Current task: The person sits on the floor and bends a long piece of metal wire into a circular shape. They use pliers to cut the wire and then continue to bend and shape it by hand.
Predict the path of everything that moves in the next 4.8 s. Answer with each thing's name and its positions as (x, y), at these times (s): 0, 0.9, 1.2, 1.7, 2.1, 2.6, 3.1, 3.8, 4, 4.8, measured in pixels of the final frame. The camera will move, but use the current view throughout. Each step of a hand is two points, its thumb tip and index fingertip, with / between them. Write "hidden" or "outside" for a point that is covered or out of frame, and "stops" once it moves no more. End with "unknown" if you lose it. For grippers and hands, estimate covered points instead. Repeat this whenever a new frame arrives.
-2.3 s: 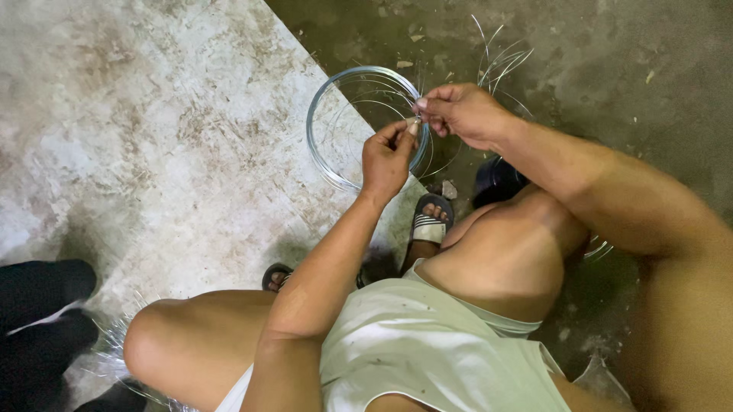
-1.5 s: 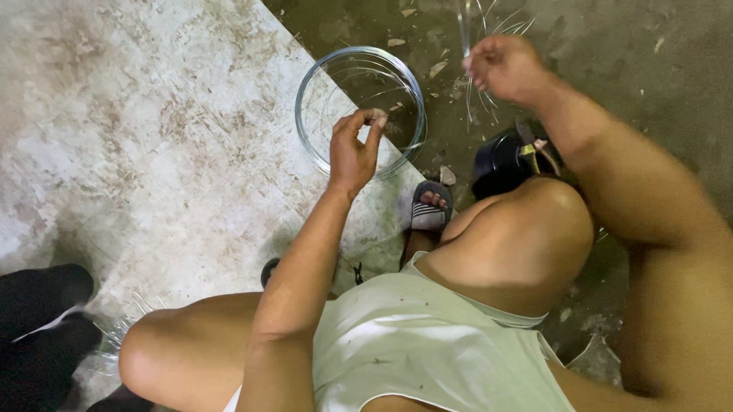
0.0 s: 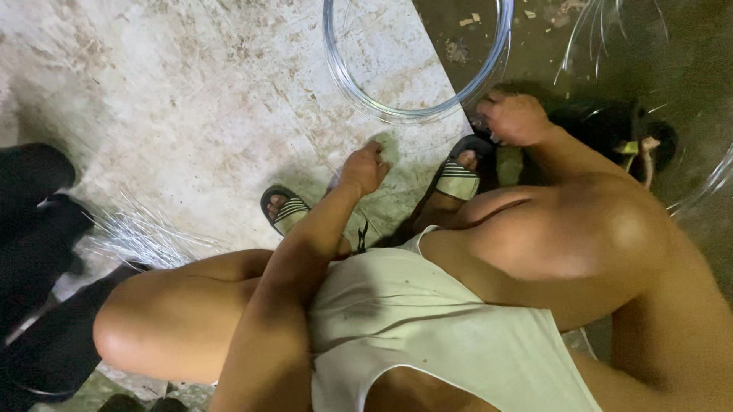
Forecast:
coil of silver metal wire: (417, 30) (418, 33) (426, 32) (433, 22) (434, 22) (437, 26) (435, 20) outside outside (430, 11)
left hand: (388, 165)/(380, 148) (361, 128)/(362, 106) (364, 114)/(371, 103) (369, 115)/(371, 114) (378, 123)/(381, 118) (412, 150)/(412, 136) (427, 133)/(420, 133) (432, 111)/(429, 111) (433, 113)/(430, 111) (435, 118)/(435, 116)
right hand: (491, 123)/(484, 112) (449, 115)/(451, 112) (447, 115)/(449, 111) (439, 133)/(430, 113) (435, 127)/(432, 120) (443, 139)/(441, 132) (454, 132)/(450, 123) (516, 84)/(530, 82) (506, 86)/(505, 89) (492, 82)/(485, 88)

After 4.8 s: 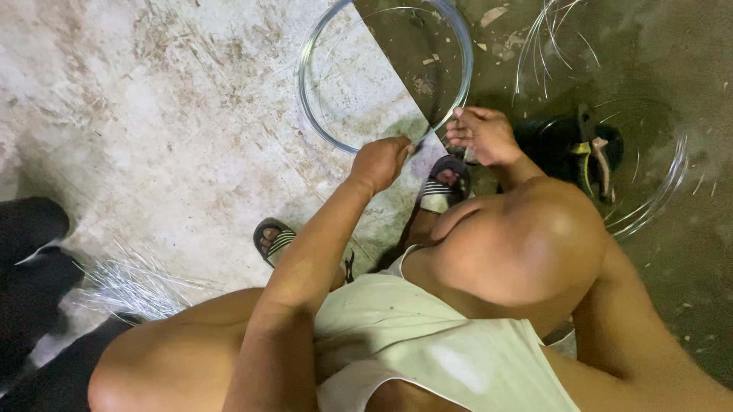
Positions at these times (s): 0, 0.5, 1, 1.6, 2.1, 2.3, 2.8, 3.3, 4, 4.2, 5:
coil of silver metal wire: (386, 70) (379, 70) (378, 50) (332, 59) hidden hidden (273, 76) (38, 374) (433, 72) (464, 94) hidden
left hand: (409, 149)/(410, 147) (411, 149)/(412, 152) (409, 125)/(408, 121) outside unknown
right hand: (460, 111)/(454, 116) (448, 118)/(440, 119) (446, 82)/(442, 86) outside outside outside outside outside outside outside outside

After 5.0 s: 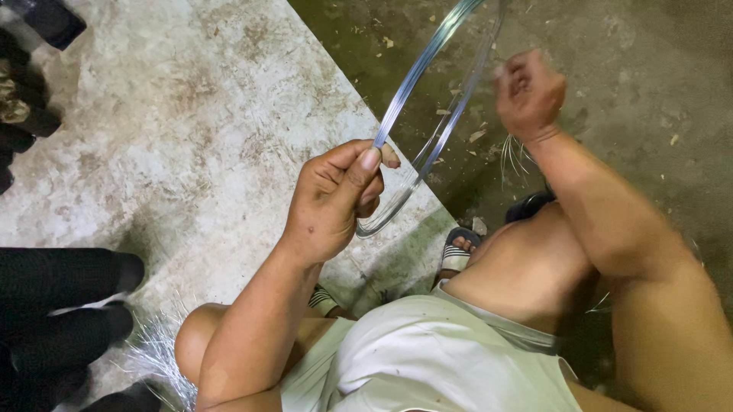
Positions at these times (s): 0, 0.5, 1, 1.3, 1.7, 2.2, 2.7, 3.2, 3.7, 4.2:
coil of silver metal wire: (429, 109) (446, 110) (428, 107) (426, 109) (425, 106) (350, 83) (397, 85) (425, 92) (411, 96) (376, 89)
left hand: (372, 155)/(394, 169) (309, 147)/(337, 164) (282, 142)/(310, 158) (274, 144)/(301, 159) (271, 146)/(298, 160) (270, 131)/(295, 138) (342, 153)/(363, 160) (381, 160)/(404, 168) (352, 149)/(374, 157) (277, 140)/(295, 141)
right hand: (503, 67)/(510, 71) (488, 104)/(447, 112) (478, 108)/(449, 131) (479, 109)/(457, 141) (481, 108)/(469, 133) (481, 92)/(473, 98) (435, 101)/(432, 101) (430, 99)/(457, 82) (438, 100)/(454, 95) (471, 83)/(460, 85)

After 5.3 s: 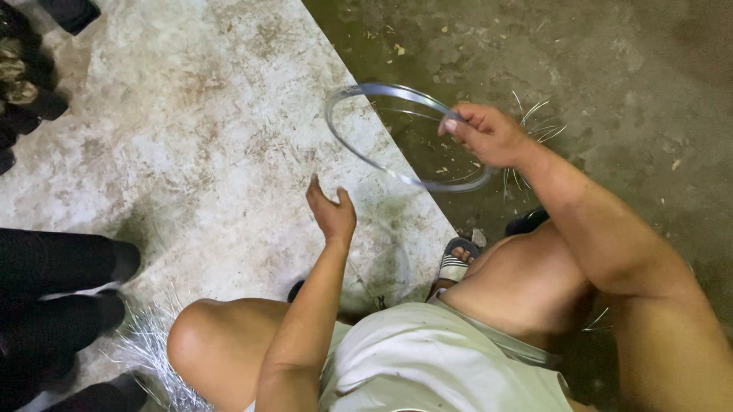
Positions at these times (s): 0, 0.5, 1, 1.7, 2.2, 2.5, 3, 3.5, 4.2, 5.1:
coil of silver metal wire: (410, 137) (427, 180) (423, 167) (410, 183) (412, 177) (392, 178) (419, 189) (409, 175) (403, 190) (399, 188)
left hand: (340, 188)/(312, 175) (411, 158)/(404, 157) (395, 170)/(400, 180) (397, 176)/(395, 181) (399, 180)/(391, 182) (402, 187)/(387, 190) (400, 186)/(390, 187) (396, 171)/(391, 170) (391, 166)/(387, 174) (386, 165)/(382, 172)
right hand: (449, 126)/(443, 136) (446, 155)/(439, 154) (486, 116)/(468, 109) (450, 166)/(438, 160) (444, 158)/(454, 151) (431, 149)/(416, 149) (439, 156)/(434, 149) (435, 167)/(428, 161) (445, 147)/(433, 130) (440, 148)/(438, 129)

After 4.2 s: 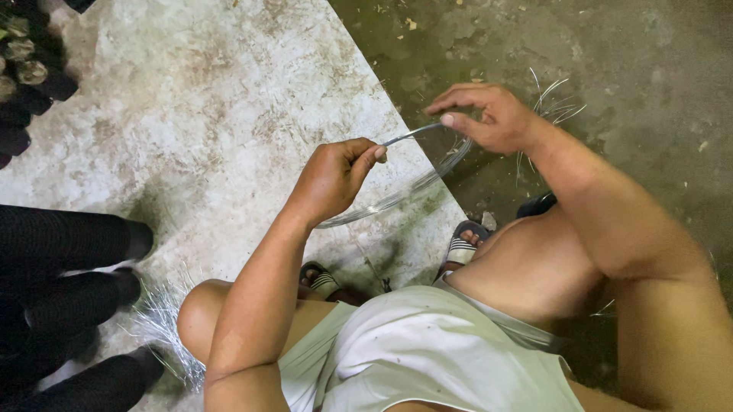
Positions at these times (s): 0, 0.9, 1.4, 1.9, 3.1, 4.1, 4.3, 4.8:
coil of silver metal wire: (397, 173) (393, 172) (392, 180) (393, 172) (390, 148) (388, 89) (373, 84) (362, 100)
left hand: (384, 149)/(381, 157) (380, 147)/(377, 155) (390, 146)/(386, 152) (391, 149)/(388, 156) (376, 100)/(377, 119) (299, 31)/(301, 78) (261, 32)/(262, 79) (258, 115)/(272, 105)
right hand: (442, 128)/(430, 110) (437, 129)/(433, 109) (451, 127)/(449, 119) (448, 140)/(442, 119) (461, 77)/(445, 72) (421, 138)/(399, 118) (426, 135)/(398, 116) (430, 145)/(427, 130)

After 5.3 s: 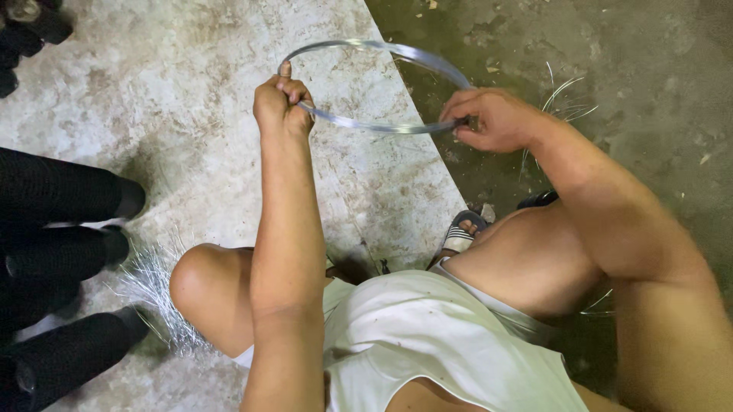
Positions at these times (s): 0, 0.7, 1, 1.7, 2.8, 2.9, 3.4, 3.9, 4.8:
coil of silver metal wire: (378, 86) (389, 103) (402, 107) (435, 144) (423, 137) (425, 141) (429, 149) (448, 152) (412, 164)
left hand: (278, 75)/(286, 63) (293, 79)/(304, 67) (335, 97)/(335, 96) (410, 103)/(395, 132) (376, 121)/(368, 154) (373, 121)/(366, 155) (389, 140)/(396, 165) (438, 145)/(421, 145) (411, 140)/(406, 143)
right hand: (459, 134)/(446, 126) (456, 81)/(444, 82) (450, 84)/(438, 84) (508, 53)/(481, 60) (485, 76)/(480, 81) (485, 74)/(479, 82) (471, 101)/(472, 100) (473, 122)/(467, 124) (469, 117)/(469, 104)

